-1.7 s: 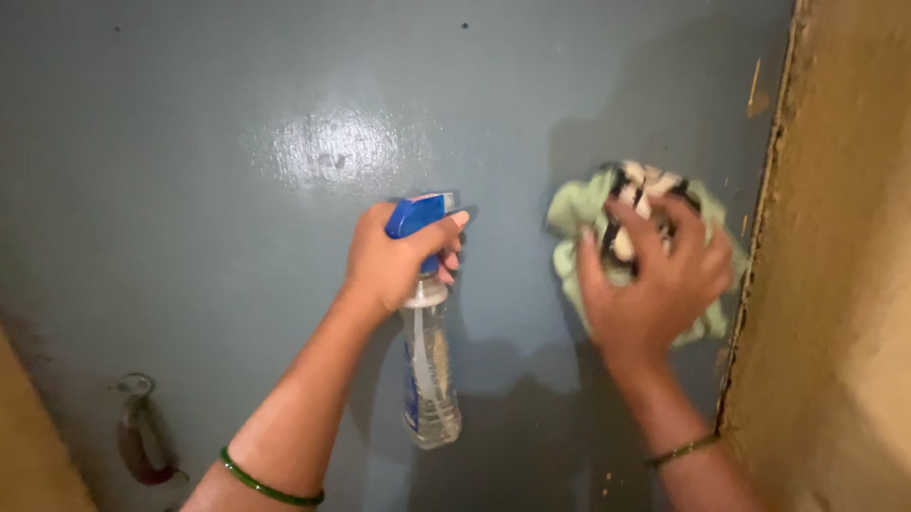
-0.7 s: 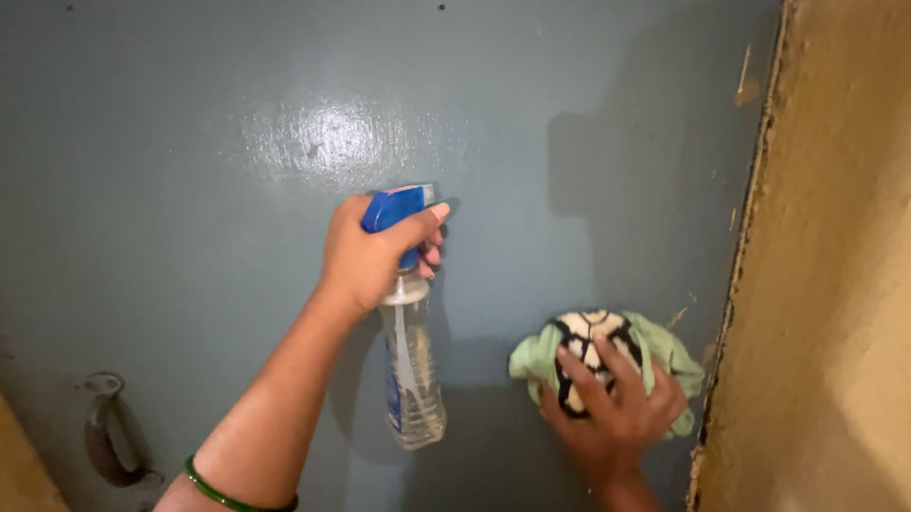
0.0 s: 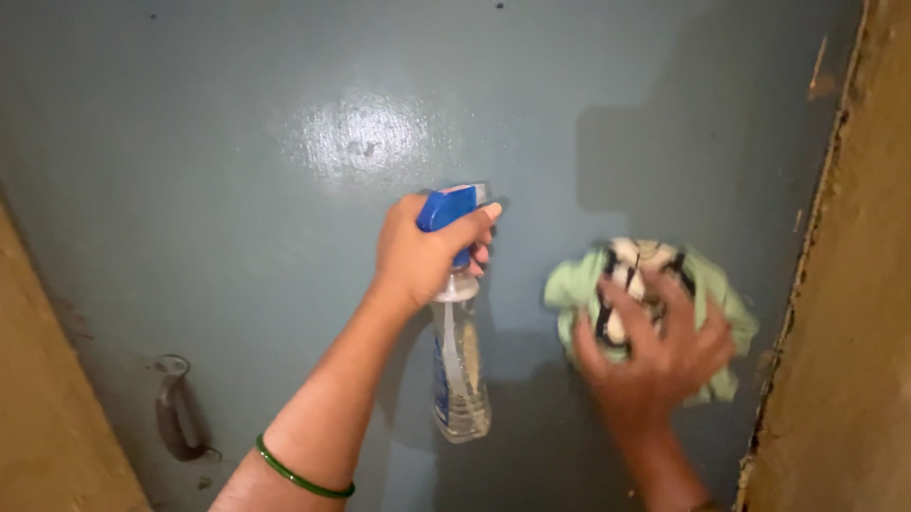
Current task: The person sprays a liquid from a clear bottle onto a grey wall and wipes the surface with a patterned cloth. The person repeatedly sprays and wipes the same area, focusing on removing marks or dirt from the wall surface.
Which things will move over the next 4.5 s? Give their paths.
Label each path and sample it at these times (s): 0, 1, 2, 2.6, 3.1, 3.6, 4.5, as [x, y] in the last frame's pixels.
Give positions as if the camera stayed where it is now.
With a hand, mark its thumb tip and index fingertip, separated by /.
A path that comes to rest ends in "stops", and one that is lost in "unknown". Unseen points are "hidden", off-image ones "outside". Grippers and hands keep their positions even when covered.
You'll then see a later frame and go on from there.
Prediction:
clear spray bottle with blue nozzle: [457, 319] [390, 467] [272, 460] [222, 462] [202, 473] [183, 479] [105, 500]
green cloth with black and white pattern: [649, 316] [607, 293] [425, 370] [360, 385] [355, 354] [304, 306] [248, 317]
left hand: [495, 212]/[481, 237] [430, 374]/[418, 386] [303, 366]/[308, 386] [251, 376]/[266, 391] [225, 380]/[247, 405] [206, 394]/[236, 413] [112, 399]/[170, 419]
right hand: [588, 311]/[609, 289] [542, 290]/[559, 272] [384, 417]/[362, 383] [311, 416]/[299, 397] [312, 393]/[293, 359] [254, 335]/[240, 301] [206, 360]/[180, 321]

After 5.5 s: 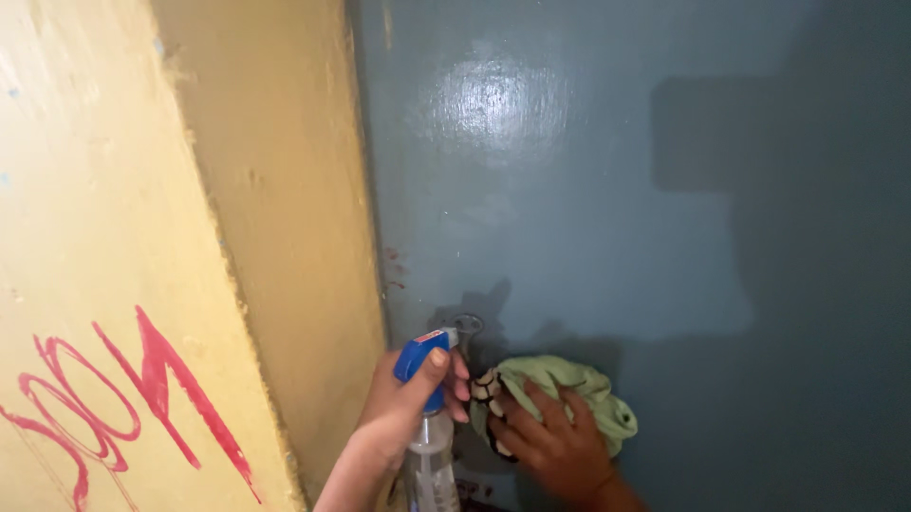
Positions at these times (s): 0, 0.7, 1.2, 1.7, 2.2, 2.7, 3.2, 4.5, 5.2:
clear spray bottle with blue nozzle: [430, 444] [411, 447] [398, 458] [381, 453] [381, 446] [377, 451] [387, 450] [465, 434] [595, 476]
green cloth with black and white pattern: [552, 407] [555, 345] [545, 408] [525, 213] [443, 283] [469, 231] [559, 345] [605, 374] [814, 350]
left hand: [441, 350]/[458, 376] [423, 361]/[436, 384] [429, 382]/[424, 388] [404, 377]/[407, 386] [402, 369]/[408, 376] [401, 360]/[407, 379] [409, 361]/[413, 382] [496, 357]/[495, 380] [659, 426]/[622, 434]
right hand: [503, 430]/[495, 414] [512, 357]/[498, 340] [499, 430]/[491, 413] [473, 275]/[442, 236] [415, 354]/[404, 338] [440, 301]/[404, 270] [512, 375]/[495, 349] [552, 402]/[537, 383] [749, 356]/[768, 338]

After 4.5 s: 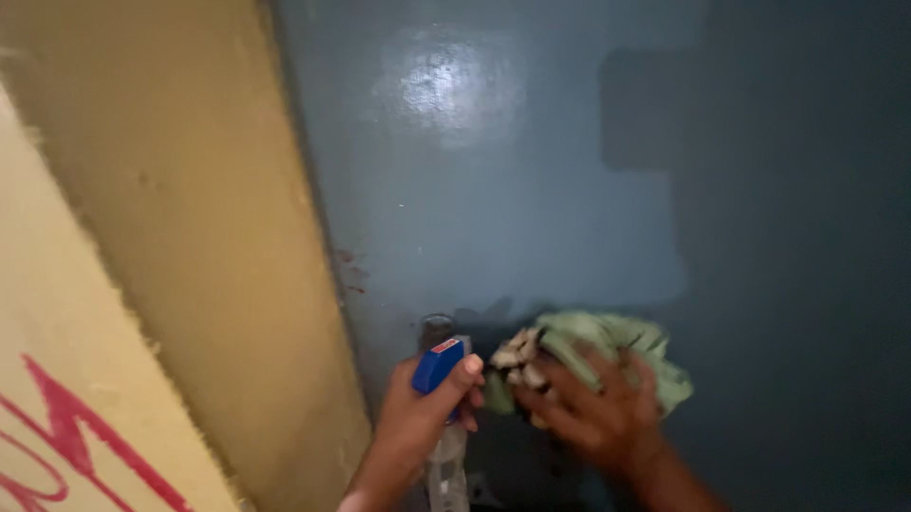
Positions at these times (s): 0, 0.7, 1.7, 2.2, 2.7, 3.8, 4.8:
clear spray bottle with blue nozzle: [447, 447] [587, 471] [568, 459] [575, 456] [636, 429] stops
green cloth with black and white pattern: [589, 364] [797, 317] [666, 482] [763, 329] outside outside outside
left hand: [473, 359]/[475, 382] [649, 412]/[610, 422] [608, 388]/[593, 400] [615, 385]/[597, 405] [689, 348]/[664, 373] [672, 356]/[661, 384] [664, 354]/[655, 383]
right hand: [537, 400]/[520, 382] [732, 329]/[751, 310] [631, 498]/[617, 482] [692, 361]/[704, 321] [880, 418]/outside outside [910, 303]/outside

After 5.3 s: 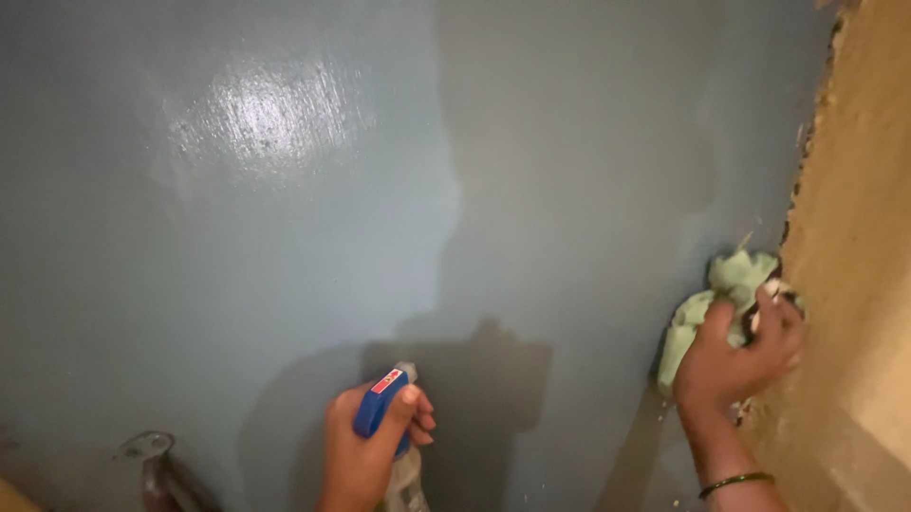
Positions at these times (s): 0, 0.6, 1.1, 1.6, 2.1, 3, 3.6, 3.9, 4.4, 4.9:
clear spray bottle with blue nozzle: [406, 469] [403, 472] [385, 414] stops
green cloth with black and white pattern: [732, 316] [631, 371] [699, 214] [735, 288] [606, 362] [708, 199] [637, 344] [562, 345] [653, 158] [714, 225]
left hand: [412, 384]/[421, 415] [416, 386]/[423, 410] [416, 398]/[421, 406] [415, 396]/[421, 410] [420, 397]/[423, 403] [423, 399]/[421, 402] [427, 396]/[424, 401] [428, 398]/[424, 408] stops
right hand: [729, 311]/[752, 298] [609, 360]/[638, 345] [670, 210]/[688, 184] [726, 282]/[750, 269] [559, 358]/[581, 335] [691, 204]/[709, 172] [604, 336]/[631, 317] [505, 358]/[521, 326] [626, 171]/[640, 135] [698, 240]/[723, 212]

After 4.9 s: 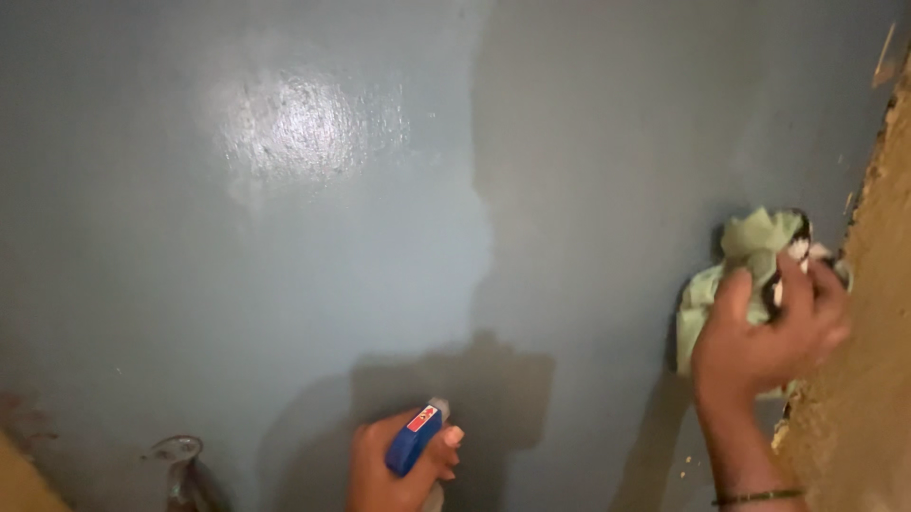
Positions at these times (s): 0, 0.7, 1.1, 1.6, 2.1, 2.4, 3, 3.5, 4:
green cloth with black and white pattern: [759, 284] [582, 410] [657, 286] [736, 333] [636, 399] [567, 395] [689, 273] [582, 287] [587, 307]
right hand: [740, 298]/[769, 273] [529, 418]/[547, 391] [612, 294]/[632, 266] [720, 329]/[746, 313] [564, 389]/[613, 375] [490, 405]/[515, 386] [640, 268]/[712, 205] [509, 309]/[539, 237] [510, 348]/[533, 270]

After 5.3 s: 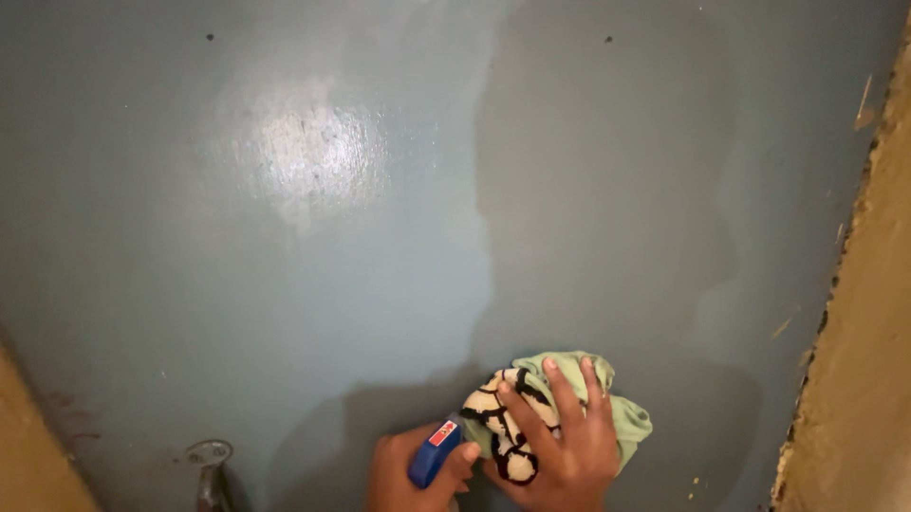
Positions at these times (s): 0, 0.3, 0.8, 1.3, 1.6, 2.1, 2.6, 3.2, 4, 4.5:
clear spray bottle with blue nozzle: [436, 455] [436, 457] outside outside outside outside outside outside [287, 313] [290, 268]
green cloth with black and white pattern: [555, 414] [592, 400] [715, 371] [653, 385] [541, 427] [663, 376] [712, 377] [578, 417] [535, 124] [526, 105]
left hand: [474, 446]/[465, 453] [472, 443]/[465, 435] [468, 436]/[464, 454] [473, 431]/[465, 453] [475, 432]/[468, 454] [472, 427]/[463, 457] [465, 433]/[464, 460] [466, 408]/[470, 442] [344, 126]/[317, 194] [358, 117]/[321, 195]
right hand: [480, 440]/[505, 383] [522, 421]/[553, 366] [693, 368]/[734, 338] [622, 383]/[663, 342] [473, 434]/[504, 386] [632, 391]/[666, 348] [711, 371]/[717, 367] [512, 447]/[517, 392] [453, 148]/[474, 59] [442, 144]/[451, 44]

